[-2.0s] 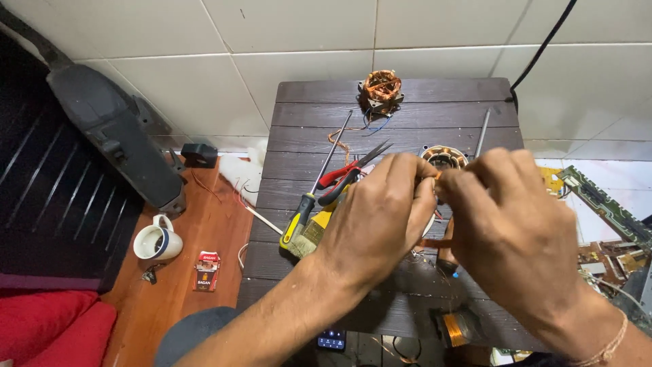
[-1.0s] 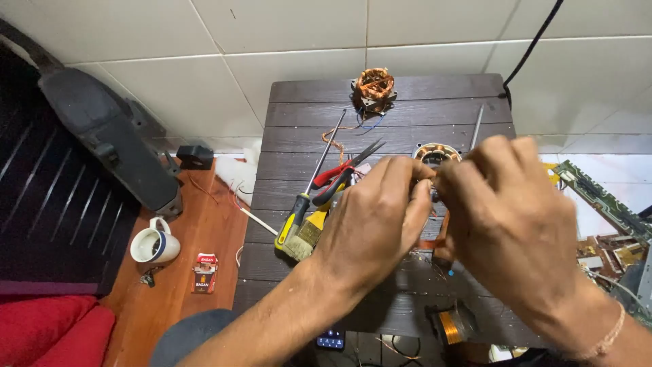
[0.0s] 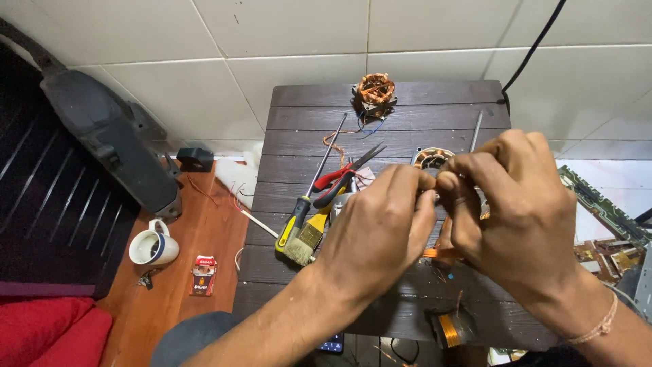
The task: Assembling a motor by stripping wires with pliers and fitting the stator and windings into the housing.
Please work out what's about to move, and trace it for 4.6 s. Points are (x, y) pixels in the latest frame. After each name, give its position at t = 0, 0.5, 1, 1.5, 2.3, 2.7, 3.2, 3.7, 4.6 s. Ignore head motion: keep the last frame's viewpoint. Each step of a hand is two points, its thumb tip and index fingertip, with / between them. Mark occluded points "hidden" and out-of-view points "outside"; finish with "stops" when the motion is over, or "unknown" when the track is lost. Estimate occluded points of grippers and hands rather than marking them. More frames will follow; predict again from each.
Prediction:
loose copper wire coil: (438, 236) (444, 212) (443, 205) (431, 225) (447, 226) (444, 219) (444, 219) (442, 235) (448, 228)
left hand: (425, 195)/(422, 189) (425, 191)/(423, 188) (408, 185)/(415, 189) (417, 189)/(407, 191) (439, 199)/(423, 210) (431, 194)/(425, 199) (425, 200)/(426, 202) (428, 199)/(420, 196) (432, 201)/(420, 210)
right hand: (456, 174)/(459, 172) (449, 174)/(455, 179) (454, 164)/(457, 174) (437, 183)/(443, 185) (461, 170)/(466, 172) (457, 180)/(461, 186) (464, 181)/(468, 187) (453, 197)/(451, 194) (463, 190)/(462, 190)

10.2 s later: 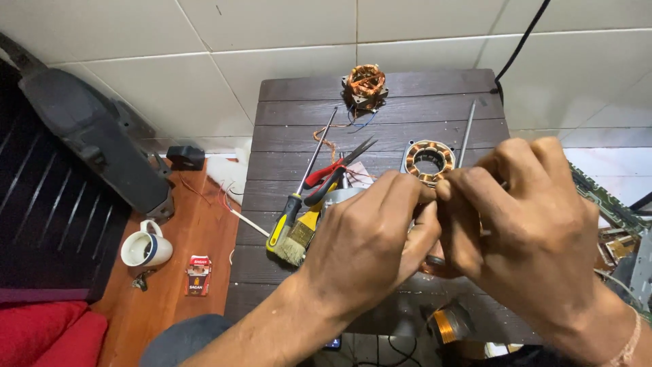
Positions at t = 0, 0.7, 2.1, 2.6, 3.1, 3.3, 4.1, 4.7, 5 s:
loose copper wire coil: (442, 224) (436, 225) (435, 226) (442, 220) (435, 222) (435, 221) (437, 226) (436, 217) (392, 183)
left hand: (427, 201)/(420, 204) (427, 201)/(419, 196) (426, 195)/(419, 193) (428, 197)/(418, 198) (413, 189)/(401, 191) (414, 191)/(404, 189) (420, 190)/(411, 189) (419, 189)/(409, 189) (378, 155)/(368, 160)
right hand: (449, 179)/(462, 189) (444, 189)/(455, 203) (445, 184)/(470, 207) (449, 189)/(473, 202) (436, 194)/(433, 181) (444, 185)/(433, 177) (443, 186)/(440, 195) (461, 174)/(463, 169) (558, 99)/(559, 111)

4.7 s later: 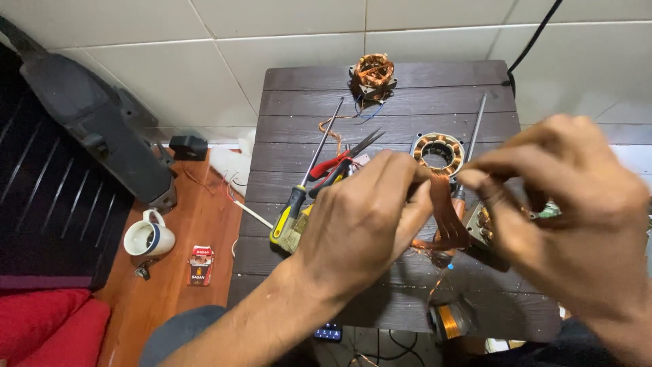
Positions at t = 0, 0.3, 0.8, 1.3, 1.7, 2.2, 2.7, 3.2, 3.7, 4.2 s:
loose copper wire coil: (443, 214) (398, 178) (317, 101) (362, 122) (423, 160) (414, 167) (442, 159) (491, 124) (508, 123) (516, 119)
left hand: (426, 184)/(416, 185) (384, 149)/(374, 155) (277, 69)/(278, 68) (339, 99)/(330, 68) (407, 149)/(405, 112) (407, 171)/(415, 140) (428, 165)/(398, 126) (502, 236)/(461, 187) (460, 203)/(468, 214) (446, 183)/(458, 203)
right hand: (470, 170)/(472, 165) (572, 93)/(572, 105) (600, 80)/(562, 99) (591, 95)/(581, 135) (437, 198)/(430, 159) (434, 193)/(429, 170) (457, 164)/(447, 154) (519, 133)/(510, 111) (495, 147)/(508, 109) (498, 139)/(511, 112)

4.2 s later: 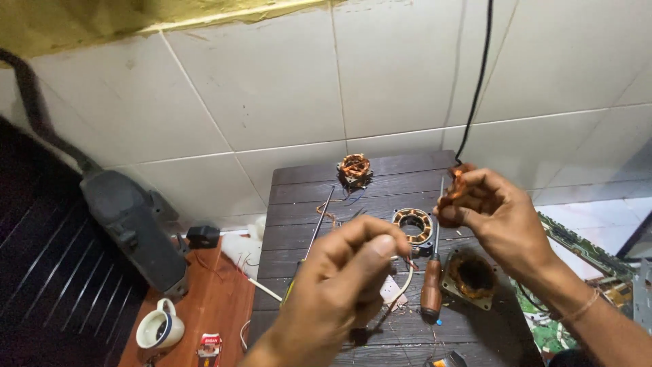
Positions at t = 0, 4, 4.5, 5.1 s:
loose copper wire coil: (453, 196) (398, 192) stops
left hand: (392, 241)/(403, 254) outside (315, 191)/(344, 209) (367, 220)/(378, 240)
right hand: (445, 210)/(449, 191) (417, 197)/(423, 184) (418, 225)/(423, 214) (464, 260)/(469, 270)

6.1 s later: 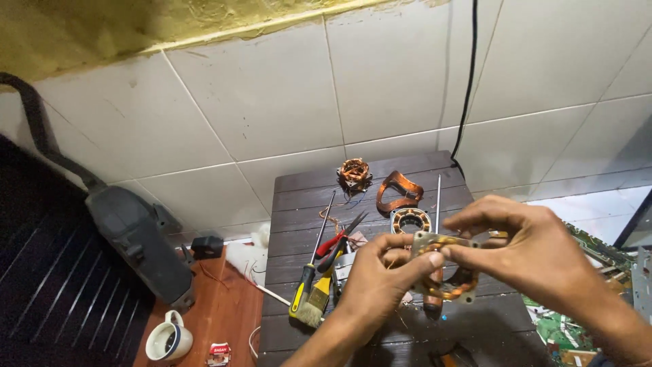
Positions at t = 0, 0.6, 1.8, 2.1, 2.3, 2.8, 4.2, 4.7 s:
square steel stator with copper windings: (446, 266) (442, 261) (421, 244) (434, 259) (430, 253) (416, 240) (394, 263) (395, 259)
left hand: (441, 258)/(424, 241) (449, 273)/(420, 238) (379, 228)/(388, 230) (384, 234)/(395, 236) (381, 231)/(395, 232) (369, 229)/(380, 236) (361, 230)/(376, 241) (358, 225)/(368, 240)
right hand: (446, 251)/(442, 234) (439, 218)/(418, 227) (428, 279)/(426, 254) (455, 284)/(454, 253) (430, 258)/(434, 213) (424, 239)/(405, 202) (397, 272)/(378, 234) (401, 264)/(383, 225)

